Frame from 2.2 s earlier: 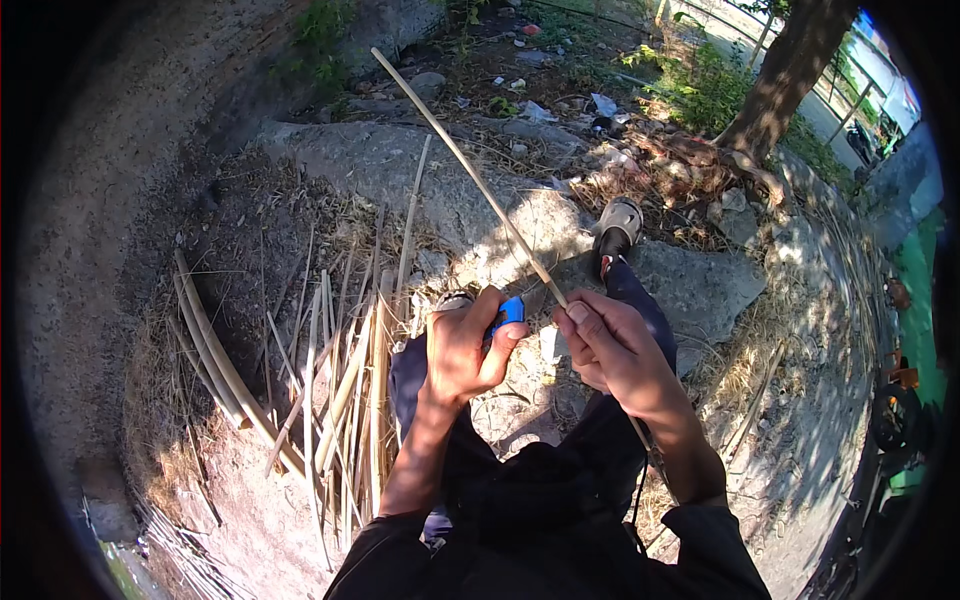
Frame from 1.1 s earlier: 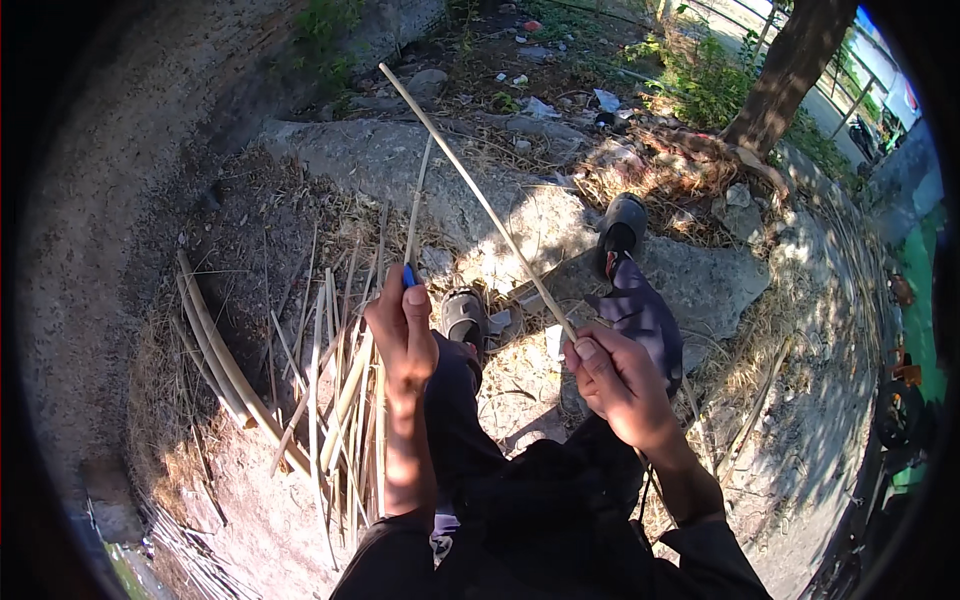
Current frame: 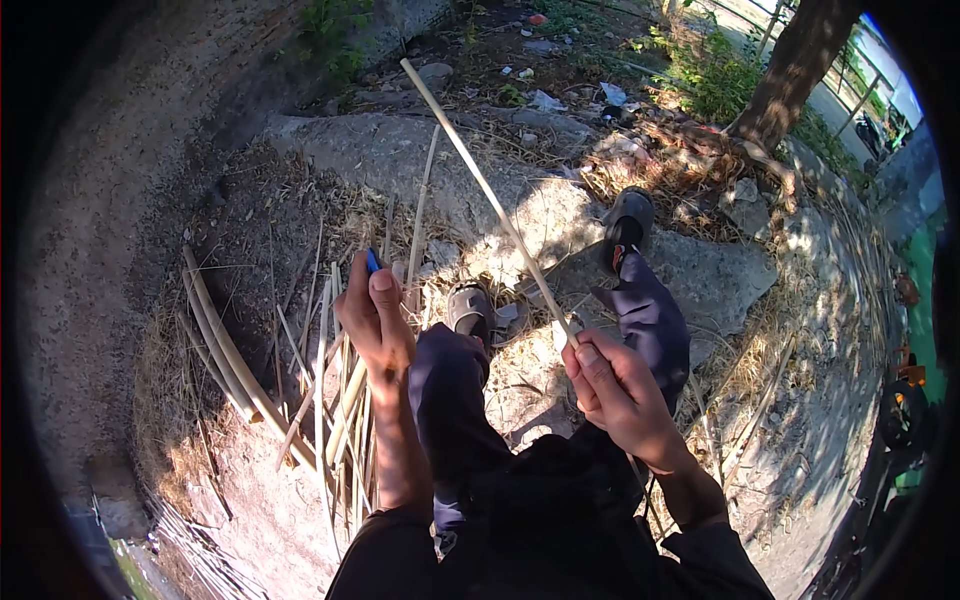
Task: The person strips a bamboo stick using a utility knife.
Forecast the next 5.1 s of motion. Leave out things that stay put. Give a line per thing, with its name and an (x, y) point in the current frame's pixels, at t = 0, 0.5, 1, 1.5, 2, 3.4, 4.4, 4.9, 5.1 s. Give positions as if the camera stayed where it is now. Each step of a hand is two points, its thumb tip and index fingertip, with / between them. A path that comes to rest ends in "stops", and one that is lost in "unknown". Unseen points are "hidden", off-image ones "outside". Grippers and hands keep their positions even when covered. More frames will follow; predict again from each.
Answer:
thin bamboo stick: (519, 243) (490, 247) (500, 227) (529, 222) (547, 216) (490, 236) (525, 238) (485, 231) (479, 228)
blue utility knife: (374, 264) (503, 324) (510, 318) (522, 310) (533, 301) (497, 313) (356, 265) (503, 314) (503, 309)
left hand: (385, 265)/(394, 283) (522, 335)/(491, 328) (530, 325)/(494, 324) (547, 313)/(502, 318) (558, 306)/(512, 313) (515, 317)/(486, 319) (354, 267)/(371, 285) (523, 325)/(496, 316) (527, 321)/(498, 312)
right hand: (578, 349)/(567, 377) (561, 336)/(551, 352) (562, 334)/(554, 335) (579, 325)/(560, 347) (586, 317)/(565, 340) (558, 327)/(549, 350) (593, 340)/(587, 342) (563, 325)/(555, 333) (562, 320)/(555, 324)

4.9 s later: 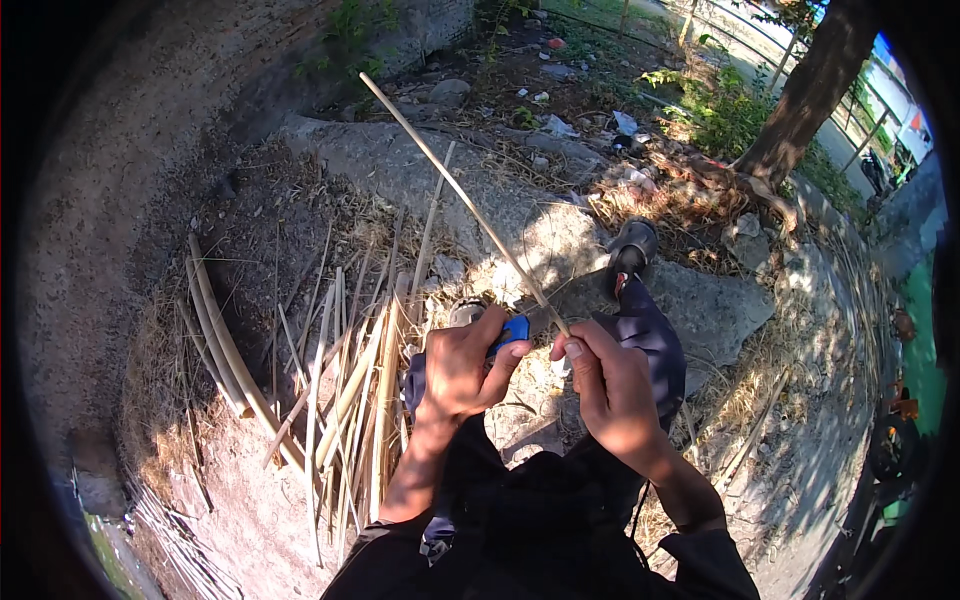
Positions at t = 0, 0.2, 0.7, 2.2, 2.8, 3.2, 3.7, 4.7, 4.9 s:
thin bamboo stick: (504, 250) (499, 247) (510, 246) (500, 252) (522, 291) (513, 281) (483, 282) (498, 299) (483, 317)
blue utility knife: (513, 330) (513, 325) (511, 321) (509, 338) (328, 250) (495, 338) (502, 348) (462, 309) (409, 277)
left hand: (532, 341)/(506, 331) (535, 338)/(508, 328) (530, 327)/(497, 326) (532, 343)/(494, 342) (329, 251)/(348, 282) (515, 344)/(487, 344) (526, 357)/(497, 353) (473, 308)/(450, 325) (419, 275)/(409, 295)
right hand: (570, 343)/(562, 350) (570, 338)/(562, 341) (570, 360)/(560, 372) (571, 364)/(568, 350) (587, 402)/(576, 407) (573, 383)/(557, 382) (574, 376)/(570, 361) (573, 384)/(568, 368) (572, 404)/(565, 392)

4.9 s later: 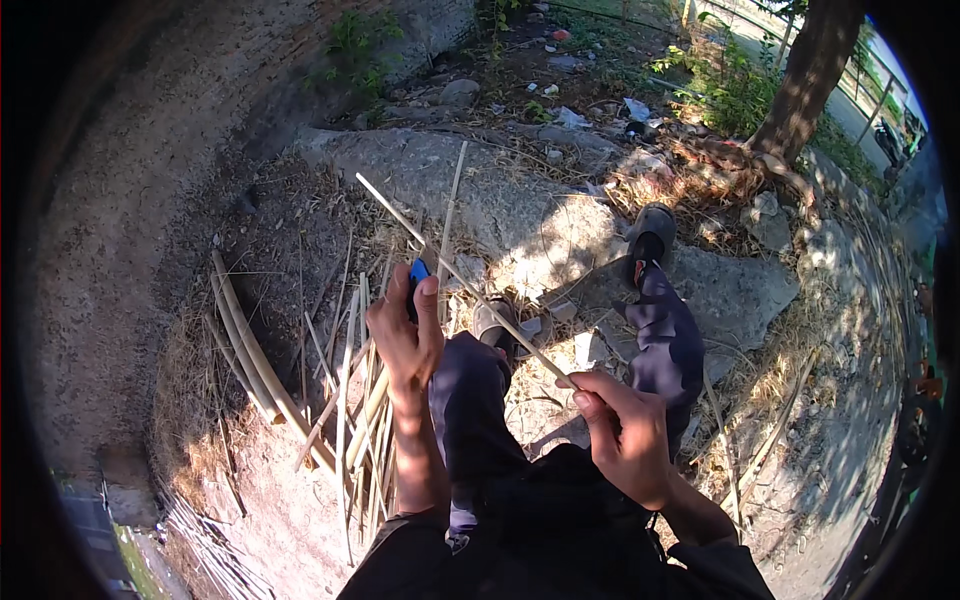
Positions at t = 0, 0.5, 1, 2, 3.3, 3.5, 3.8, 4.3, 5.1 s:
thin bamboo stick: (490, 309) (533, 356) (523, 311) (646, 300) (585, 288) (588, 291) (593, 292) (583, 300) (597, 287)
blue utility knife: (418, 274) (321, 235) (417, 302) (355, 383) (516, 253) (538, 256) (544, 261) (523, 268) (554, 273)
left hand: (427, 272)/(421, 292) (321, 233)/(333, 257) (422, 303)/(448, 297) (369, 386)/(360, 390) (533, 252)/(541, 259) (539, 264)/(555, 273) (543, 268)/(553, 277) (544, 270)/(550, 266) (561, 278)/(553, 281)
right hand: (582, 393)/(575, 381) (623, 433)/(611, 419) (596, 373)/(589, 357) (695, 364)/(683, 356) (586, 279)/(570, 281) (590, 285)/(575, 284) (592, 289)/(576, 280) (582, 304)/(576, 290) (590, 288)/(578, 269)

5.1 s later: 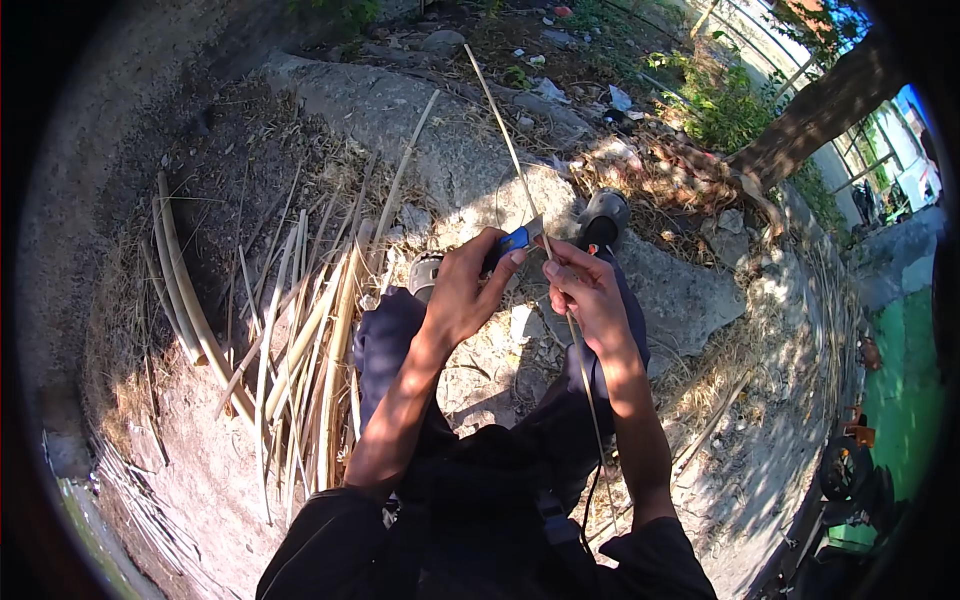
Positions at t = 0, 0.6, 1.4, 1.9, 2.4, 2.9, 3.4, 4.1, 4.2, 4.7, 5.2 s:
thin bamboo stick: (555, 267) (548, 240) (536, 223) (542, 265) (538, 297) (571, 329) (519, 264) (494, 258) (494, 259) (495, 262) (461, 334)
blue utility knife: (511, 243) (513, 244) (516, 258) (488, 226) (454, 183) (309, 174) (486, 292) (498, 333) (496, 333) (488, 322) (325, 182)
left hand: (519, 251)/(509, 251) (522, 256)/(504, 256) (524, 271)/(505, 259) (496, 234)/(469, 246) (463, 194)/(446, 204) (315, 176)/(308, 193) (498, 312)/(484, 294) (511, 342)/(499, 322) (509, 343)/(492, 324) (496, 333)/(480, 315) (330, 189)/(323, 213)
right hand: (548, 267)/(537, 244) (551, 263)/(542, 240) (565, 288)/(563, 254) (561, 324)/(560, 294) (572, 367)/(571, 340) (599, 426)/(599, 400) (586, 354)/(583, 337) (572, 355)/(564, 342) (573, 355)/(563, 342) (566, 372)/(558, 354) (563, 435)/(552, 430)

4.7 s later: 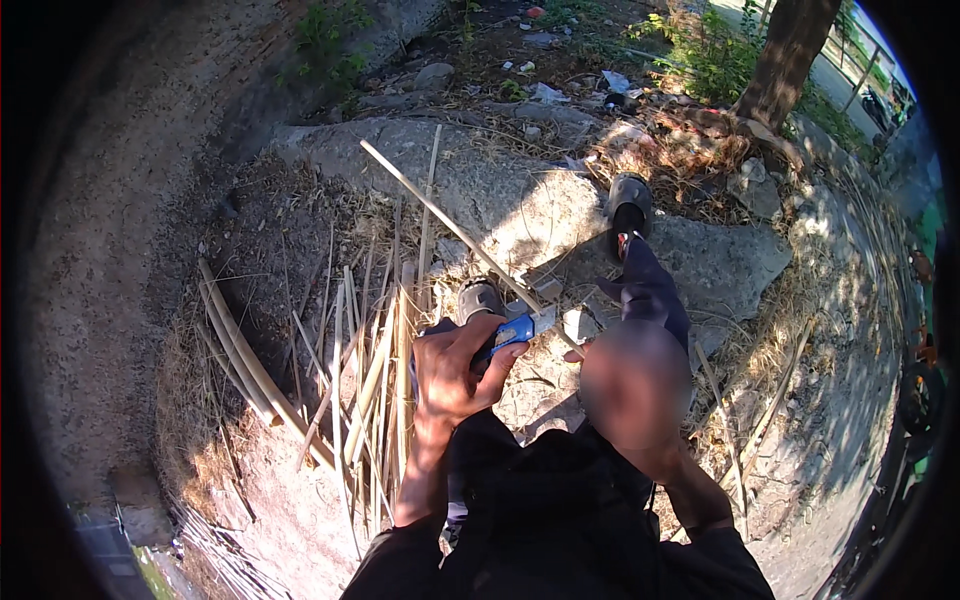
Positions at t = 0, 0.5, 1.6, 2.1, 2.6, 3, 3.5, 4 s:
thin bamboo stick: (502, 276) (491, 348) (488, 295) (493, 286) (505, 286) (479, 282) (480, 279) (479, 289)
blue utility knife: (513, 331) (346, 242) (515, 361) (514, 356) (433, 341) (505, 365) stops
left hand: (522, 340)/(506, 327) (350, 247)/(352, 268) (531, 371)/(517, 362) (528, 360)/(507, 349) (439, 346)/(436, 353) (514, 371)/(503, 363) (528, 372)/(509, 360) (523, 371)/(503, 359)
right hand: (591, 362)/(580, 347) (603, 424)/(592, 421) (575, 368)/(569, 352) (571, 366)/(565, 351) (589, 369)/(580, 362) (569, 370)/(559, 348) (573, 372)/(564, 355) (570, 375)/(559, 356)

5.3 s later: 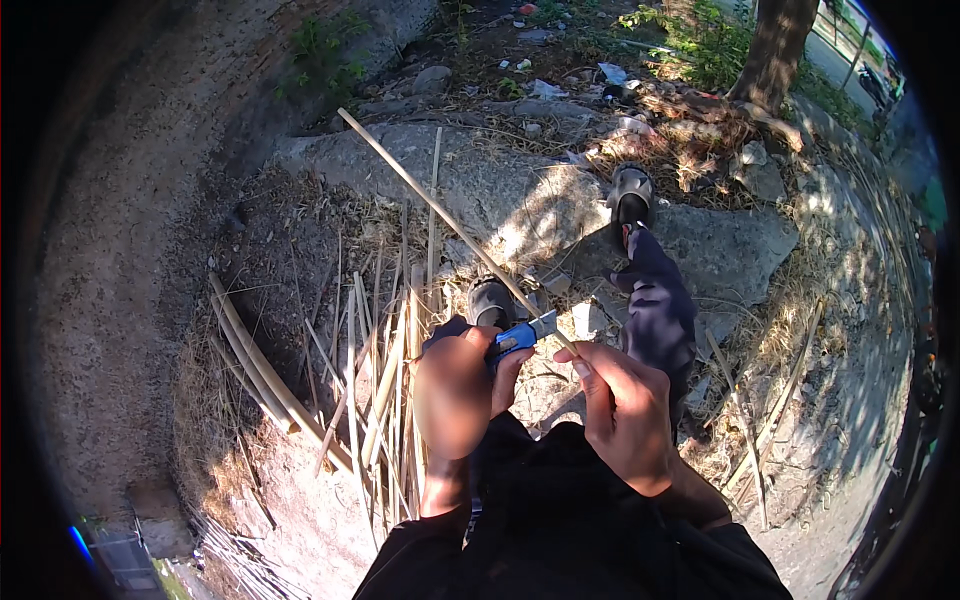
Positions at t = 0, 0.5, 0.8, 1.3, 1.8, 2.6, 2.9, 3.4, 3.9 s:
thin bamboo stick: (498, 273) (499, 272) (528, 288) (455, 269) (454, 273) (468, 267) (541, 240) (484, 283) (475, 286)
blue utility knife: (513, 339) (515, 339) (321, 289) (485, 347) (485, 339) (466, 306) (306, 324) (473, 347) (491, 337)
left hand: (528, 344)/(497, 342) (524, 343)/(497, 346) (325, 289)/(344, 321) (498, 351)/(477, 352) (495, 341)/(471, 339) (478, 306)/(458, 332) (303, 330)/(333, 355) (484, 354)/(473, 362) (506, 343)/(487, 338)
right hand: (589, 362)/(576, 349) (583, 361)/(568, 349) (600, 377)/(580, 378) (554, 338)/(543, 326) (551, 353)/(536, 334) (555, 361)/(543, 342) (619, 330)/(607, 316) (569, 336)/(557, 329) (563, 350)/(553, 330)

